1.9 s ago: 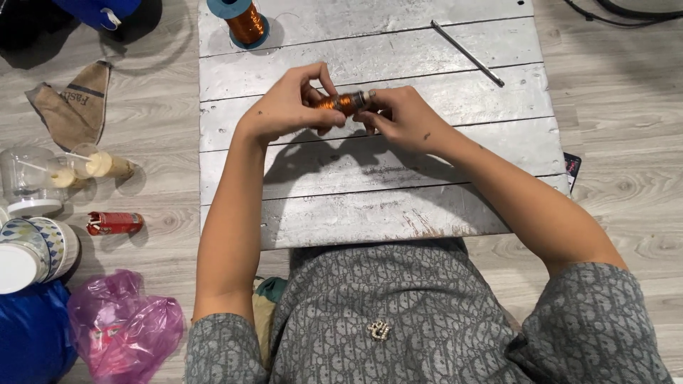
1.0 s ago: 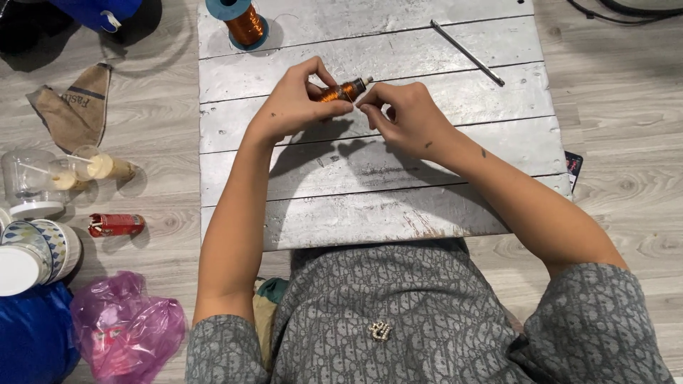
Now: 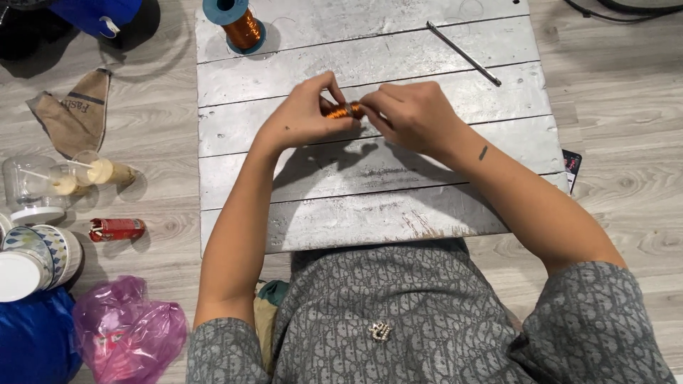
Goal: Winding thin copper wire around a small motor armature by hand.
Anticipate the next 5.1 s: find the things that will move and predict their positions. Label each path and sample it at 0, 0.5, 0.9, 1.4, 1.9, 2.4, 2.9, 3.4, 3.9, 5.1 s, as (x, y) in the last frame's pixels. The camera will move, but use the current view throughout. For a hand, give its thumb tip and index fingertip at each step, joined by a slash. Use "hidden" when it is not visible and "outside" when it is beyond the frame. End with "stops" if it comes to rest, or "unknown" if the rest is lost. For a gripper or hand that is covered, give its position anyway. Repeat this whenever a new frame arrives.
copper-wound motor armature: (343, 111) (334, 92) (354, 131) (339, 90) (350, 126) (337, 94) (348, 125) (338, 101) (342, 112) (338, 88)
left hand: (356, 128)/(342, 105) (342, 114)/(326, 86) (358, 150)/(346, 125) (349, 110)/(328, 87) (352, 145)/(343, 118) (346, 113)/(331, 91) (347, 145)/(339, 118) (347, 119)/(333, 97) (347, 135)/(335, 105) (347, 112)/(327, 80)

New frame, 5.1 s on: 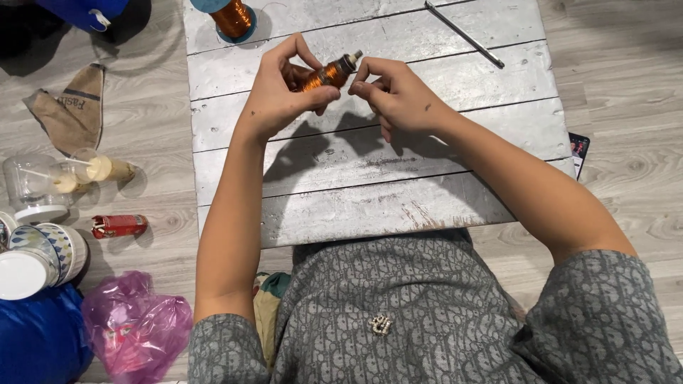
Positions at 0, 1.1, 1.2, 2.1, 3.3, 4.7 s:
copper-wound motor armature: (326, 77) (325, 63) (327, 65) (337, 109) (334, 100) (329, 69)
left hand: (336, 101)/(313, 69) (339, 81)/(311, 61) (339, 86)/(313, 65) (350, 127)/(336, 103) (342, 121)/(327, 93) (344, 82)/(317, 63)
right hand: (354, 90)/(357, 96) (355, 81)/(356, 77) (355, 83)/(356, 81) (358, 104)/(365, 99) (360, 91)/(367, 90) (358, 82)/(362, 83)

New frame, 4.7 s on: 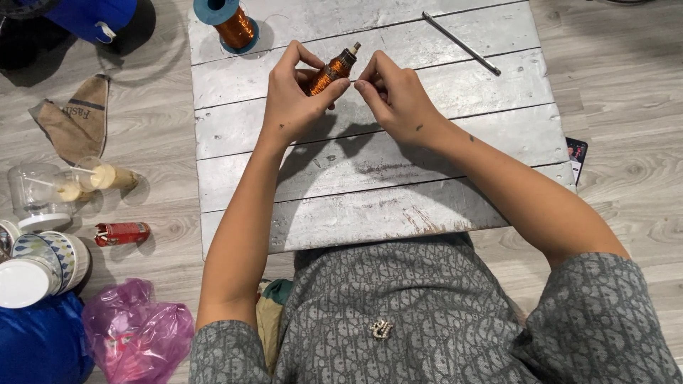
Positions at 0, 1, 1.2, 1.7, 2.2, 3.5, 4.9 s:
copper-wound motor armature: (330, 74) (333, 81) (334, 81) (340, 93) (341, 108) (343, 79) (346, 78)
left hand: (345, 86)/(319, 67) (347, 95)/(323, 74) (342, 98)/(322, 75) (343, 107)/(327, 85) (340, 117)/(333, 99) (357, 90)/(333, 73) (354, 82)/(358, 71)
right hand: (359, 86)/(362, 87) (360, 90)/(364, 90) (360, 95)/(364, 95) (360, 96)/(364, 94) (366, 103)/(372, 103) (365, 84)/(370, 83) (361, 80)/(359, 84)

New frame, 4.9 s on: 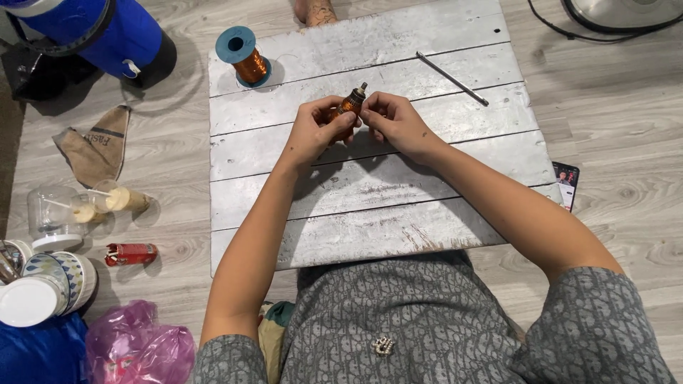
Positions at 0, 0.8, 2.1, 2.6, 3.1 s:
copper-wound motor armature: (348, 109) (340, 111) (360, 120) (364, 107) (364, 111)
left hand: (355, 112)/(359, 103) (349, 105)/(349, 105) (364, 130)/(357, 108) (368, 118)/(364, 99) (363, 121)/(362, 103)
right hand: (362, 111)/(359, 115) (363, 107)/(360, 106) (408, 110)/(420, 38) (396, 98)/(399, 41) (380, 96)/(382, 47)

